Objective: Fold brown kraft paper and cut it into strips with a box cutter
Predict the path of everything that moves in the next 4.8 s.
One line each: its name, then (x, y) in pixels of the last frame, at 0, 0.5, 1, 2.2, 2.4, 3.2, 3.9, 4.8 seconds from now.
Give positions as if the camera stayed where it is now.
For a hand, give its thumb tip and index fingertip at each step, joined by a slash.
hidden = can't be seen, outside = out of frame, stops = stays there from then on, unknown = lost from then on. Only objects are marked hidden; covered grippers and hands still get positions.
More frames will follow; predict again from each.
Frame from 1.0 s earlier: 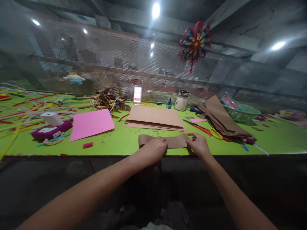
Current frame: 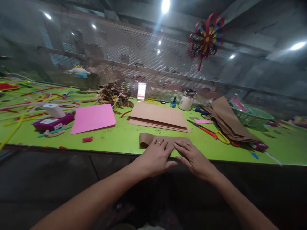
brown kraft paper strip: (166, 141) (164, 143) (165, 144) (162, 142) (164, 142) (163, 141) (162, 145) (162, 128)
left hand: (178, 166)/(175, 145) (166, 170)/(156, 145) (169, 164)/(157, 141) (136, 161)/(142, 142) (148, 158)/(149, 142) (141, 156)/(141, 143) (148, 138)/(143, 138) (150, 132)/(145, 137)
right hand: (176, 158)/(173, 146) (176, 159)/(173, 147) (177, 161)/(173, 148) (181, 155)/(176, 145) (179, 153)/(178, 146) (188, 158)/(188, 144) (200, 135)/(199, 131) (207, 135)/(204, 131)

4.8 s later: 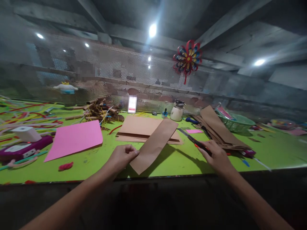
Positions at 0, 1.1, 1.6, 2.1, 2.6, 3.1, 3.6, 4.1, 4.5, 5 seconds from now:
brown kraft paper strip: (154, 145) (160, 162) (159, 159) (161, 159) (160, 160) (162, 157) stops
orange and black box cutter: (197, 143) (176, 169) (178, 179) (179, 189) (180, 195) (183, 197) (184, 198) (184, 203) (182, 198) (183, 206)
left hand: (141, 151)/(136, 156) (155, 153)/(154, 155) (163, 162)/(161, 159) (164, 161)/(164, 159) (164, 158)/(163, 157) (166, 163)/(166, 157) stops
right hand: (200, 149)/(197, 144) (183, 170)/(176, 165) (188, 184)/(179, 181) (186, 198)/(176, 188) (188, 203)/(178, 189) (189, 206)/(179, 191) (190, 208)/(180, 193) (191, 215)/(181, 199) (187, 207)/(177, 192) (190, 219)/(180, 203)

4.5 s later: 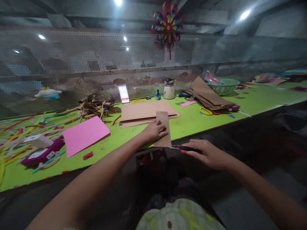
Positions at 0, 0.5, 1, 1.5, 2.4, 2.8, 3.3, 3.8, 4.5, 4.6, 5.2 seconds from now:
brown kraft paper strip: (164, 129) (163, 129) (163, 130) (163, 129) (162, 131) (163, 124) (163, 129) (167, 130) (166, 135) stops
orange and black box cutter: (183, 148) (185, 152) (181, 151) (175, 165) (191, 114) stops
left hand: (168, 133)/(166, 130) (168, 134)/(165, 129) (168, 133)/(166, 129) (167, 133)/(166, 129) (164, 129)/(166, 128) (153, 116)/(152, 123) (159, 126)/(166, 128) (166, 131)/(170, 130) (156, 133)/(166, 131) (157, 134)/(166, 131) (165, 144)/(165, 131)
right hand: (187, 153)/(179, 147) (190, 158)/(182, 152) (185, 156)/(178, 151) (185, 168)/(175, 161) (171, 142)/(163, 140) (172, 127)/(175, 135) (177, 146)/(172, 148) (177, 133)/(181, 142) (175, 127)/(174, 133) (174, 129)/(172, 133) (173, 132)/(171, 135)

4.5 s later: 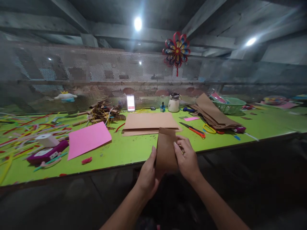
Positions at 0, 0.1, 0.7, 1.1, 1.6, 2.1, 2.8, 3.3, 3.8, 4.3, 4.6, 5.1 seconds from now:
brown kraft paper strip: (166, 150) (166, 150) (164, 151) (164, 150) (166, 152) (167, 152) (167, 153) (165, 157) (157, 160) (158, 184) (163, 186) (167, 193)
left hand: (157, 148)/(167, 146) (157, 149)/(167, 146) (164, 160)/(166, 146) (164, 157)/(162, 146) (165, 158)/(166, 149) (165, 160)/(167, 146) (167, 161)/(167, 146) (166, 167)/(165, 149) (152, 154)/(158, 151) (159, 159)/(167, 159) (162, 169)/(171, 167) (166, 175)/(172, 165)
right hand: (176, 144)/(174, 149) (174, 145)/(172, 150) (173, 148)/(171, 151) (172, 148)/(170, 145) (175, 146)/(174, 148) (173, 147)/(173, 149) (174, 146)/(175, 144) (173, 155)/(177, 161) (174, 160)/(178, 169) (176, 151)/(173, 154) (181, 156)/(178, 160) (185, 161)/(183, 160)

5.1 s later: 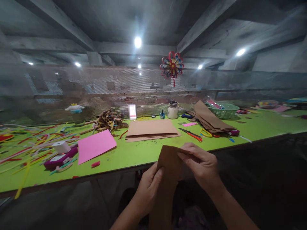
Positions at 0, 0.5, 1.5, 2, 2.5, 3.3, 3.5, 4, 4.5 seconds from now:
brown kraft paper strip: (166, 182) (169, 182) (167, 186) (166, 184) (165, 199) (163, 194) (162, 192) (164, 186) (164, 182)
left hand: (165, 169)/(171, 162) (168, 172)/(170, 157) (173, 167)/(177, 168) (169, 166)/(176, 167) (165, 164)/(176, 168) (168, 171)/(171, 158) (169, 173)/(173, 158) (170, 171)/(171, 154) (168, 172)/(173, 174)
right hand: (180, 156)/(178, 155) (179, 153)/(177, 151) (175, 143)/(176, 138) (172, 160)/(172, 162) (173, 163)/(171, 161) (177, 171)/(168, 167) (180, 175)/(170, 160) (167, 161)/(169, 166) (167, 159)/(169, 163)

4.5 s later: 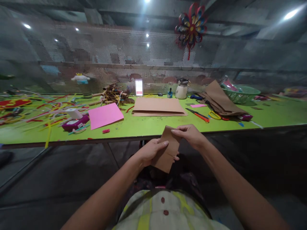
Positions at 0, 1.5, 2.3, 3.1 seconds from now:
left hand: (171, 143)/(175, 145) (162, 132)/(180, 141) (163, 134)/(179, 142) (175, 145)/(176, 145)

